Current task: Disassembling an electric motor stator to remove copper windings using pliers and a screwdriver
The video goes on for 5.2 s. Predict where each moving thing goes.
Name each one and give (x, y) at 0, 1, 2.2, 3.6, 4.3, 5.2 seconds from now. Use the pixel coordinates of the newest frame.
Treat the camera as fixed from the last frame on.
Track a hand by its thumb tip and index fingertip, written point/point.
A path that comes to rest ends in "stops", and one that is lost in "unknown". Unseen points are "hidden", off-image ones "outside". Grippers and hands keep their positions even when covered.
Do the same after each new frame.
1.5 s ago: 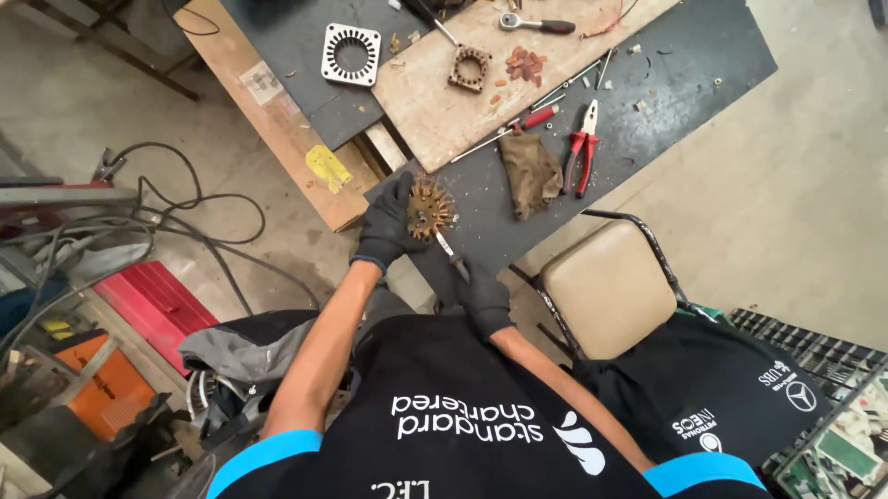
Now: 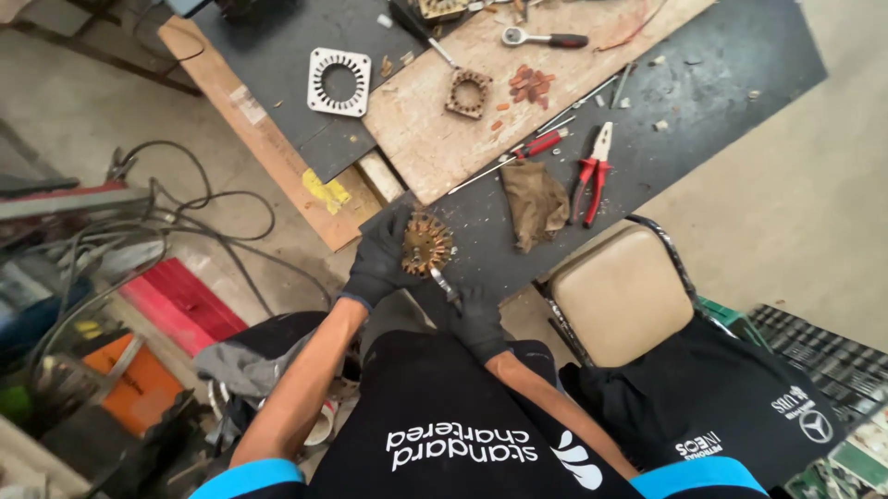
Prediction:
left hand: (431, 279)/(408, 208) (425, 290)/(404, 214) (422, 285)/(406, 209) (422, 281)/(408, 211) (432, 259)/(409, 201) (421, 287)/(407, 212)

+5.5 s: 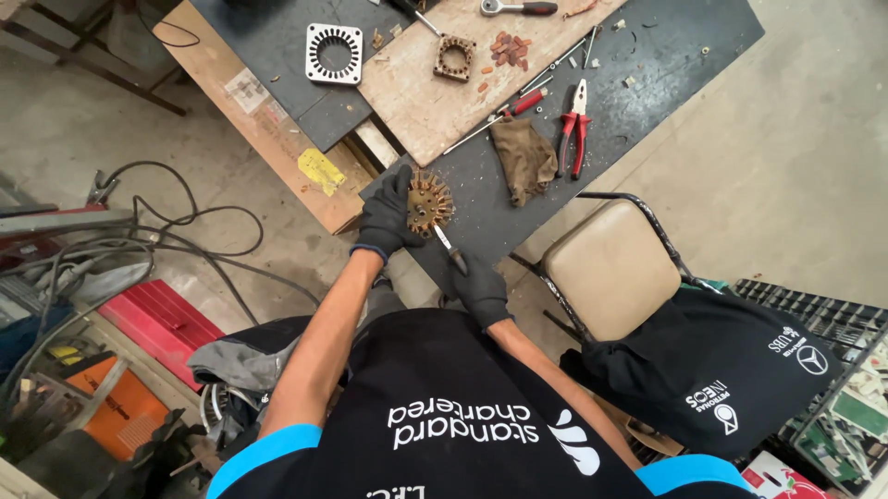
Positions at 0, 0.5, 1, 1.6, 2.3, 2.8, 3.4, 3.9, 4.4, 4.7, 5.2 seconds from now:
left hand: (428, 245)/(406, 170) (424, 242)/(405, 167) (430, 242)/(406, 168) (433, 231)/(408, 163) (432, 240)/(407, 174) (426, 242)/(408, 168) (427, 235)/(408, 172) (438, 214)/(414, 154) (423, 239)/(404, 164) stops

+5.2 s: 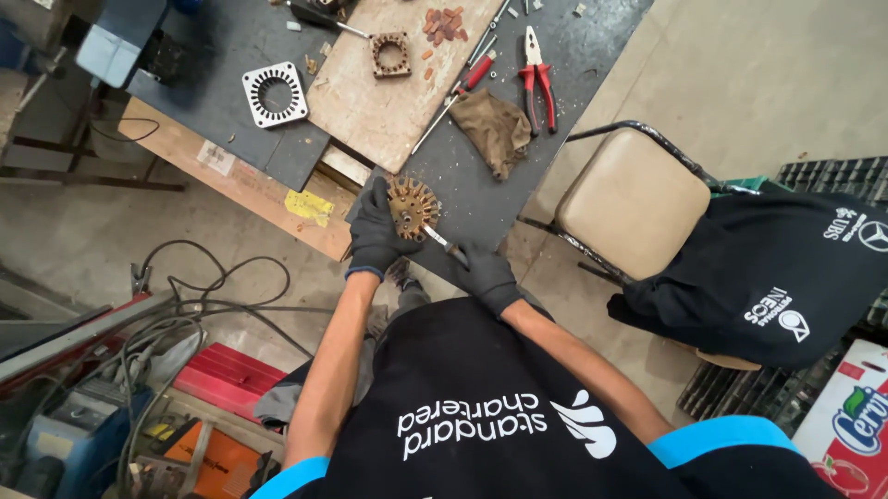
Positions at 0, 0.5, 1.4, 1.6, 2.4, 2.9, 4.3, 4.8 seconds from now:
right hand: (451, 263)/(457, 243) (449, 264)/(452, 249) (443, 258)/(455, 240) (442, 259)/(455, 242) (446, 262)/(452, 248) (449, 262)/(456, 242) (442, 256)/(453, 246) (441, 265)/(447, 268)

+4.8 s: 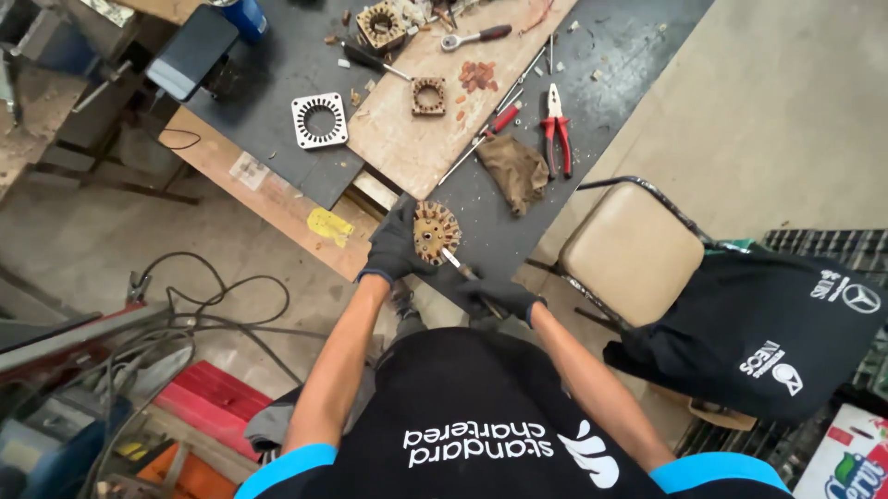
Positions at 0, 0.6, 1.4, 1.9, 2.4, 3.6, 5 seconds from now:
flat-bladed prying tool with dark handle: (468, 273) (459, 279) (462, 293) (467, 284) (462, 283) (462, 274) (492, 267)
left hand: (440, 272)/(414, 197) (434, 273)/(408, 206) (424, 261)/(412, 205) (418, 241)/(419, 203) (417, 237)/(421, 202) (430, 242)/(435, 211) (443, 261)/(410, 205)
right hand: (462, 289)/(466, 293) (446, 292)/(459, 276) (453, 310)/(467, 331) (470, 291)/(471, 301) (457, 295)/(461, 307) (453, 275)/(468, 291) (495, 288)/(494, 269)

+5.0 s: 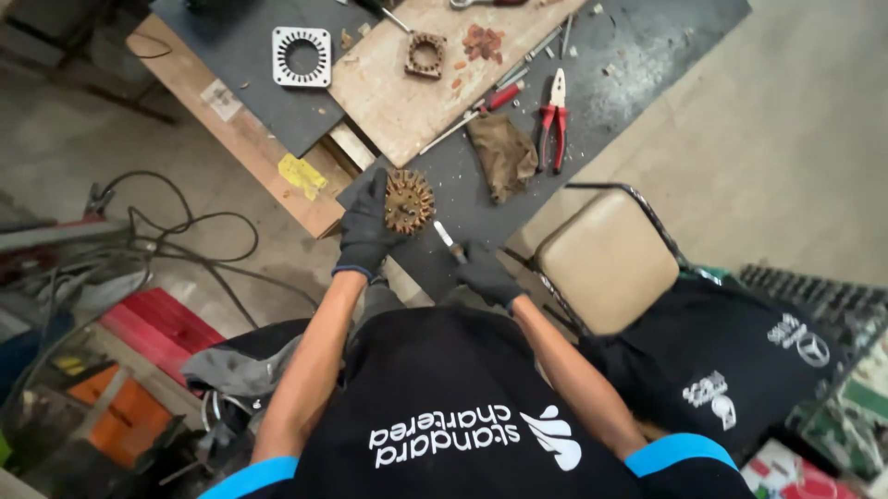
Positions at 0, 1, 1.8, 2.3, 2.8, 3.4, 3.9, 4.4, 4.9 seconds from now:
flat-bladed prying tool with dark handle: (457, 251) (451, 247) (438, 248) stops
left hand: (406, 235)/(381, 169) (417, 159)/(403, 182) (404, 156)/(401, 176) (407, 158)/(403, 179) (405, 158)/(402, 180) (403, 155)/(399, 177) (403, 152)/(399, 177) (403, 152)/(397, 174) (405, 158)/(401, 181)
right hand: (454, 273)/(459, 253) (442, 248)/(448, 238) (432, 251)/(438, 234) (433, 258)/(443, 237) (435, 260)/(444, 240) (432, 263)/(442, 242) (431, 260)/(441, 248) stops

